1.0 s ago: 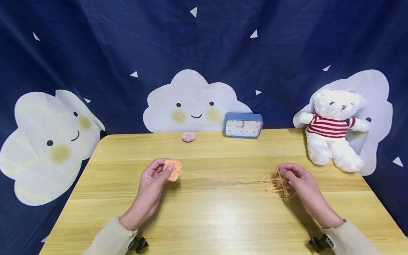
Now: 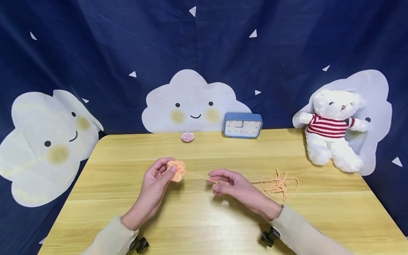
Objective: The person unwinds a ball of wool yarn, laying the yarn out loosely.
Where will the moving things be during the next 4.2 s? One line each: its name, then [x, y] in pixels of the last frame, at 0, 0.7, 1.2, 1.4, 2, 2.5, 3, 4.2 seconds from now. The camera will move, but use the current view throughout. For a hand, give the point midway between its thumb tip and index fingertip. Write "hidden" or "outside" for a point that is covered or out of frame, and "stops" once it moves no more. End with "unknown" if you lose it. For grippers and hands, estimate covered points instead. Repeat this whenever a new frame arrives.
ball of peach wool yarn: [176, 170] [170, 168] [166, 169] [164, 167] [159, 166] [159, 168] [163, 165] [165, 168]
left hand: [175, 165] [170, 163] [166, 163] [162, 162] [156, 160] [154, 162] [158, 164] [159, 162]
right hand: [212, 183] [234, 176] [255, 168] [265, 170] [287, 177] [287, 178] [290, 178] [294, 179]

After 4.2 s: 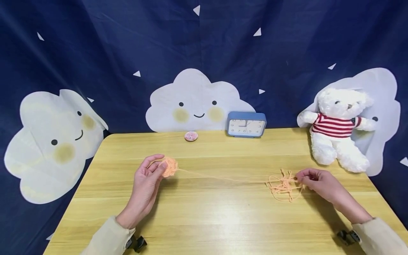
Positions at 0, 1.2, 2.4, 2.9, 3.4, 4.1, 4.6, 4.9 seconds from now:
ball of peach wool yarn: [169, 167] [173, 168] [171, 168] [166, 167] [159, 170] [162, 169] stops
left hand: [163, 161] [170, 162] [169, 162] [164, 162] [160, 163] [158, 162] [155, 163] [155, 163]
right hand: [298, 179] [253, 174] [228, 181] [248, 175] [261, 174] [276, 176] [288, 174] [295, 175]

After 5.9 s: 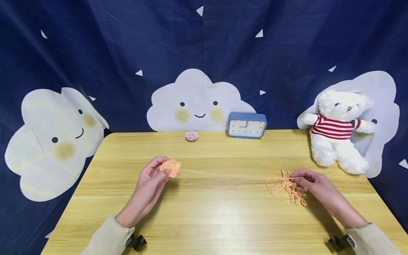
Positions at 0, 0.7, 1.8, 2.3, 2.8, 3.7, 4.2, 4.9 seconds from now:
ball of peach wool yarn: [171, 168] [176, 167] [174, 168] [164, 165] [160, 167] [162, 171] [157, 169] [156, 168]
left hand: [169, 167] [171, 169] [172, 166] [164, 162] [162, 159] [167, 169] [162, 165] [155, 160]
right hand: [292, 180] [289, 170] [207, 176] [217, 181] [233, 177] [267, 166] [283, 166] [296, 169]

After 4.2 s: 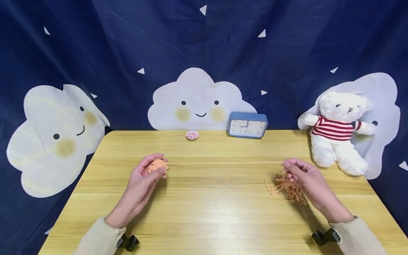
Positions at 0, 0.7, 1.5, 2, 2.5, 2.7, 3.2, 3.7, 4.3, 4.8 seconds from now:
ball of peach wool yarn: [157, 167] [157, 166] [159, 169] [163, 169] [165, 168] stops
left hand: [162, 163] [156, 159] [160, 165] [165, 163] [168, 163] [170, 163] [170, 165] [174, 165] [170, 165] [169, 165]
right hand: [283, 166] [296, 169] [301, 172] [298, 177] [298, 167] [285, 166] [232, 174] [201, 178] [215, 169] [236, 164]

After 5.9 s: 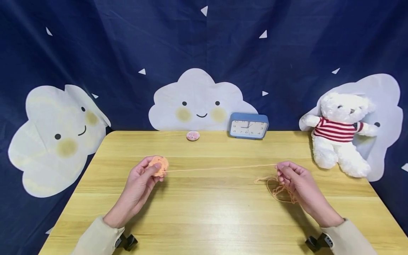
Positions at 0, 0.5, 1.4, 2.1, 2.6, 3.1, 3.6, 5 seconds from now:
ball of peach wool yarn: [159, 166] [159, 167] [152, 167] [161, 169] [163, 167] [167, 168] [167, 168] [159, 166]
left hand: [160, 162] [159, 160] [154, 161] [164, 163] [165, 163] [168, 165] [169, 165] [162, 162]
right hand: [277, 168] [290, 168] [303, 174] [297, 180] [289, 169] [248, 171] [215, 178] [276, 172]

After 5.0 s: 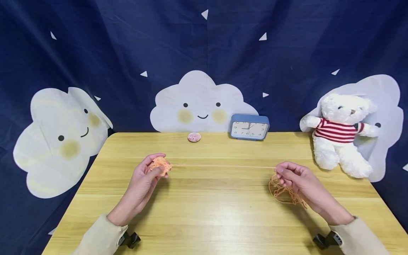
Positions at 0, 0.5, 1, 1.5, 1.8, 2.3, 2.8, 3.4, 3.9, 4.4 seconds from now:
ball of peach wool yarn: [160, 166] [157, 167] [154, 167] [157, 167] [156, 167] [161, 166] [163, 167] [164, 164] [166, 164] [169, 164]
left hand: [163, 163] [159, 163] [155, 160] [156, 159] [155, 161] [159, 163] [164, 164] [165, 163] [167, 162] [170, 162]
right hand: [276, 172] [296, 175] [305, 176] [307, 178] [308, 179] [305, 182] [305, 180] [279, 171] [233, 175] [212, 180]

